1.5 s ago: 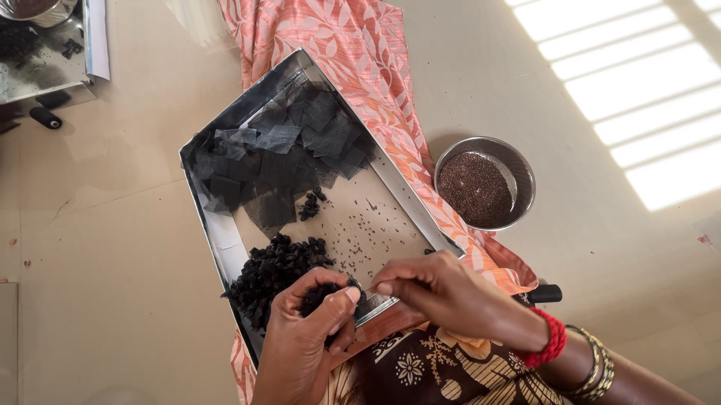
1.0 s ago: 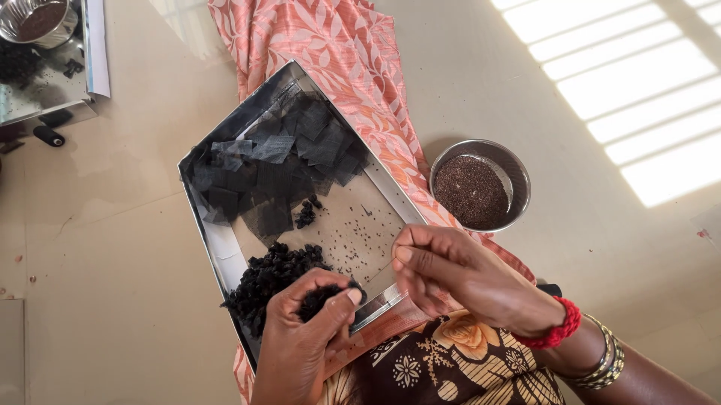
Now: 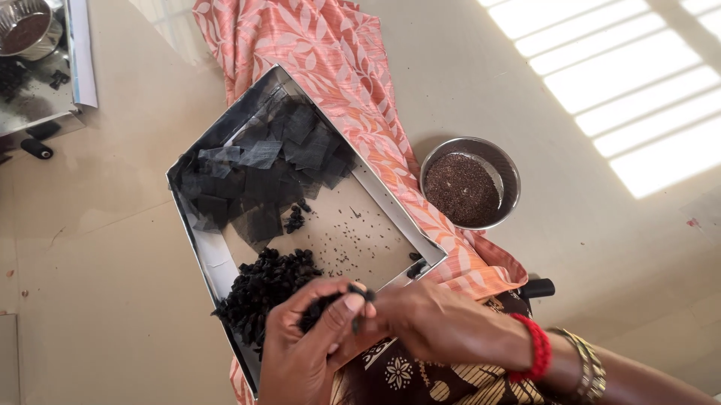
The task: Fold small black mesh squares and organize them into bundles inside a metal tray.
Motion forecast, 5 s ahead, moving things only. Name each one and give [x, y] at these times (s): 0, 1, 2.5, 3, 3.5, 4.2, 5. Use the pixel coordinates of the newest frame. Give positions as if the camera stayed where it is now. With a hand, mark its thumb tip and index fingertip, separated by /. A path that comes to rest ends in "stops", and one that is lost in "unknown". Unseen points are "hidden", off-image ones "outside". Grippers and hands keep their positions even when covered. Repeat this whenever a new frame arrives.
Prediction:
bunch of tied black mesh bundles: [327, 308] [321, 312] [308, 316] [311, 310] [304, 307] [298, 332] [390, 360]
left hand: [351, 296]/[355, 290] [346, 303]/[348, 301] [326, 299]/[337, 298] [337, 298]/[339, 293] [325, 287]/[331, 281] [313, 322]/[318, 318] [410, 358]/[405, 345]
right hand: [387, 326]/[377, 327] [399, 282]/[390, 294] [493, 251]/[467, 238] [414, 313]/[395, 298] [364, 347]/[323, 282] [546, 260]/[539, 260] [422, 266]/[417, 270]

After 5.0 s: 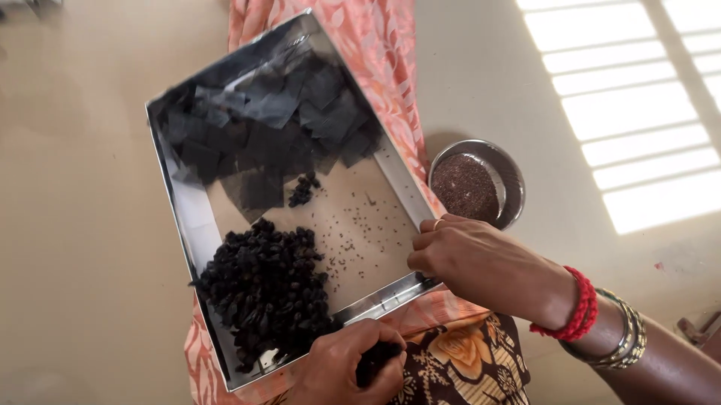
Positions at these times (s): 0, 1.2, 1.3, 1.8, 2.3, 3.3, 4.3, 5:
bunch of tied black mesh bundles: [375, 361] [339, 298] [340, 299] [339, 294] [347, 291] [341, 279] [347, 272] [349, 275]
small folded black mesh bundle: hidden [389, 298] [389, 293] [390, 281] [378, 274] hidden hidden hidden
left hand: [398, 363]/[393, 347] [375, 292]/[383, 294] [379, 294]/[384, 295] [379, 289]/[383, 291] [379, 283]/[379, 279] [372, 289]/[374, 285] [377, 271]/[378, 273] [382, 279]/[381, 282]
right hand: [433, 270]/[427, 273] [406, 306]/[390, 290] [404, 304]/[395, 288] [403, 293]/[407, 247] [397, 287]/[411, 237] [411, 279]/[403, 281] [431, 255]/[419, 257] [434, 275]/[429, 281]

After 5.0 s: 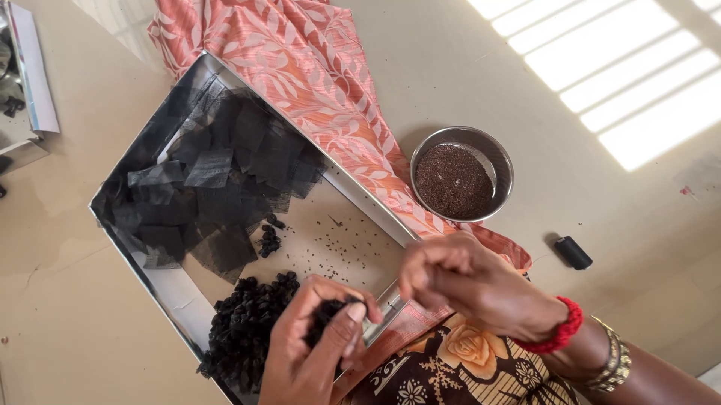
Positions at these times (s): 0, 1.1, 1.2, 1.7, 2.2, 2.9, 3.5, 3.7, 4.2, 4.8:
bunch of tied black mesh bundles: [329, 317] [320, 320] [320, 318] [296, 321] [322, 324] [309, 323] [291, 324] [285, 337] [347, 354] [372, 353]
small folded black mesh bundle: hidden hidden hidden [405, 267] [405, 267] [405, 267] [405, 267] [405, 267] [405, 267] [359, 272]
left hand: [362, 311]/[365, 313] [344, 300]/[348, 293] [337, 295]/[343, 288] [312, 303]/[322, 301] [347, 304]/[356, 301] [340, 301]/[346, 296] [308, 306]/[318, 306] [324, 335]/[317, 324] [372, 348]/[370, 338] [397, 347]/[397, 345]
right hand: [418, 289]/[411, 298] [387, 354]/[347, 290] [386, 350]/[347, 308] [540, 234]/[525, 248] [428, 305]/[387, 264] [371, 345]/[320, 277] [503, 252]/[482, 254] [539, 264]/[530, 262] [491, 246]/[469, 231] [404, 282]/[399, 276]

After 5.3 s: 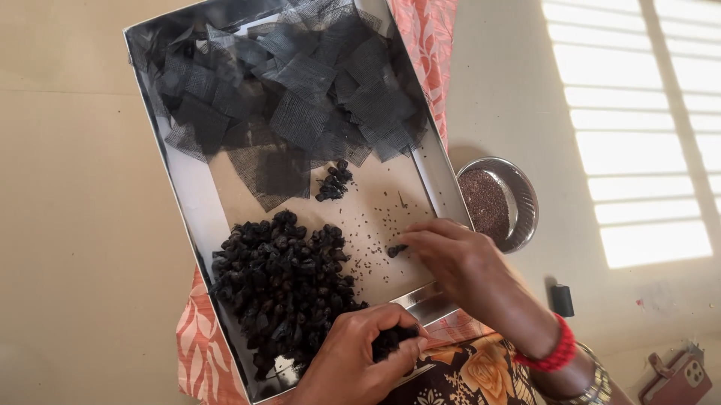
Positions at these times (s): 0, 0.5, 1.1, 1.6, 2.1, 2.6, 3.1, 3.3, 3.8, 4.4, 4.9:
bunch of tied black mesh bundles: [390, 341] [347, 289] [366, 293] [358, 280] [362, 277] [367, 282] [371, 285] [366, 276] [345, 284] [348, 283] [353, 279]
small folded black mesh bundle: [395, 250] [430, 284] [442, 287] [427, 274] [456, 271] hidden hidden hidden hidden hidden hidden
left hand: [421, 344]/[416, 338] [384, 277]/[389, 284] [409, 294]/[411, 293] [396, 281]/[390, 283] [397, 273]/[398, 269] [399, 286]/[397, 287] [397, 286]/[396, 280] [393, 278]/[390, 277] [378, 262]/[377, 260] [375, 269]/[379, 273] [391, 269]/[383, 268]
right hand: [417, 253]/[407, 238] [438, 293]/[423, 278] [429, 296]/[434, 271] [422, 296]/[414, 251] [427, 308]/[410, 307] [458, 259]/[443, 256] [428, 266]/[423, 256] [462, 294]/[455, 303] [417, 308]/[408, 258] [554, 281]/[545, 275] [460, 326]/[442, 324]

